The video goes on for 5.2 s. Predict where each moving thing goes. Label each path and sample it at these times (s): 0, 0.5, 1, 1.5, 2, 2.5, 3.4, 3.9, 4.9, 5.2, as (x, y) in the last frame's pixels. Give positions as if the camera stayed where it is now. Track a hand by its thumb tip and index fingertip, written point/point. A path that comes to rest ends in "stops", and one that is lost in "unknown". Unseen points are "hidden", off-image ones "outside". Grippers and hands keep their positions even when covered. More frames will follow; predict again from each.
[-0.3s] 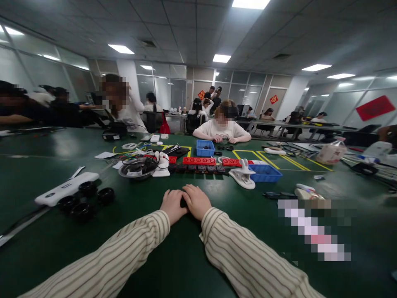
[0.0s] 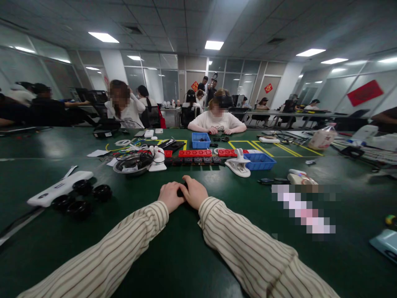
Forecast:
black round plastic cap: (181, 191) (181, 200) (187, 197) (184, 205) (190, 202) (192, 205) (192, 208) stops
left hand: (184, 195)/(183, 189) (184, 208)/(183, 203) (189, 206)/(185, 199) (191, 216)/(193, 201) (190, 212)/(190, 204) (194, 219)/(192, 199) (193, 220)/(195, 202) (191, 215)/(191, 208) (191, 216)/(191, 209) (192, 218)/(194, 202)
right hand: (181, 184)/(182, 179) (188, 204)/(178, 202) (182, 194)/(190, 192) (188, 202)/(184, 201) (186, 203)/(187, 199) (190, 208)/(191, 197) (188, 212)/(187, 202) (190, 210)/(189, 205) (194, 212)/(186, 213) (190, 214)/(183, 207)

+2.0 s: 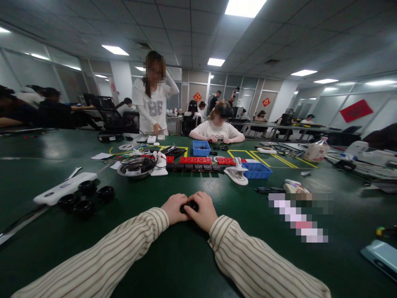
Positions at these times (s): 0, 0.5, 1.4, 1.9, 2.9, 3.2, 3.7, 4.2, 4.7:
left hand: (190, 216)/(190, 208) (193, 223)/(192, 204) (193, 224)/(195, 207) (191, 219)/(191, 212) stops
right hand: (187, 207)/(188, 203) (190, 211)/(191, 201) (189, 215)/(188, 205) (191, 213)/(189, 209) (194, 216)/(186, 216) (191, 217)/(184, 210) (188, 212)/(190, 208) (188, 218)/(184, 204) (190, 215)/(187, 209)

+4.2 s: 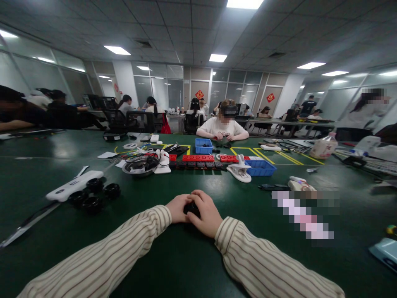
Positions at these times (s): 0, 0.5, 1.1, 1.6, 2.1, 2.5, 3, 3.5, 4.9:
left hand: (194, 219)/(198, 205) (195, 216)/(193, 209) (198, 217)/(194, 208) (198, 216)/(195, 208) (199, 216)/(194, 207) (198, 217)/(195, 206) (194, 213)/(190, 205) (193, 219)/(192, 207) (193, 219)/(191, 212)
right hand: (191, 214)/(187, 200) (193, 211)/(190, 205) (300, 172)/(304, 174) (314, 157)/(309, 161) unknown

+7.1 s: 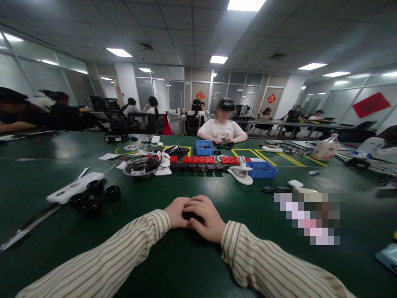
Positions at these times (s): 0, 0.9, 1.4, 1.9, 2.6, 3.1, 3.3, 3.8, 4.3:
left hand: (194, 226)/(196, 209) (193, 222)/(192, 214) (195, 220)/(193, 213) (195, 224)/(194, 212) (194, 225)/(191, 215) (197, 225)/(192, 214) (194, 223)/(192, 215) (170, 201)/(170, 183) (93, 188)/(88, 187)
right hand: (193, 221)/(185, 214) (195, 219)/(189, 211) (191, 213)/(194, 208) (191, 219)/(188, 210) (195, 220)/(187, 218) (190, 212)/(194, 209) (192, 216)/(191, 212) (190, 218)/(188, 218) (190, 218)/(188, 218)

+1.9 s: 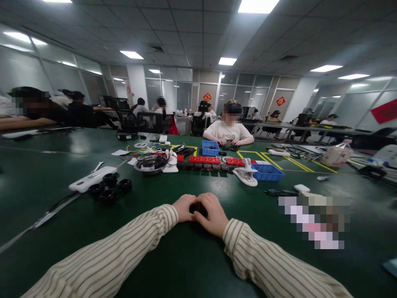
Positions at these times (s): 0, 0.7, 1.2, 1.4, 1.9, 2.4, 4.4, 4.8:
black round plastic cap: (108, 197) (108, 197) (108, 197) (108, 197) (108, 197) (108, 197) (59, 216) (43, 232)
left hand: (200, 219)/(199, 208) (199, 220)/(196, 211) (202, 220)/(198, 210) (198, 219)/(197, 210) (178, 196)/(178, 180) (109, 179)/(104, 179) (80, 216)/(79, 204) (63, 226)/(69, 217)
right hand: (197, 213)/(194, 205) (201, 214)/(193, 212) (196, 208)/(200, 205) (197, 211)/(197, 207) (195, 213)/(194, 212) stops

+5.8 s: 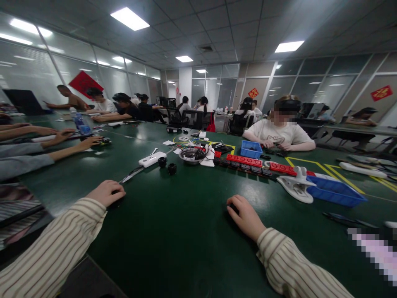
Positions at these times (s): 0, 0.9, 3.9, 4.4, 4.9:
black round plastic cap: (172, 169) (172, 169) (149, 178) (145, 182) (145, 182)
black round plastic cap: (116, 195) hidden hidden (127, 190) (130, 189)
left hand: (125, 192)/(123, 196) (130, 183)/(129, 187) (151, 179)/(153, 177) unknown

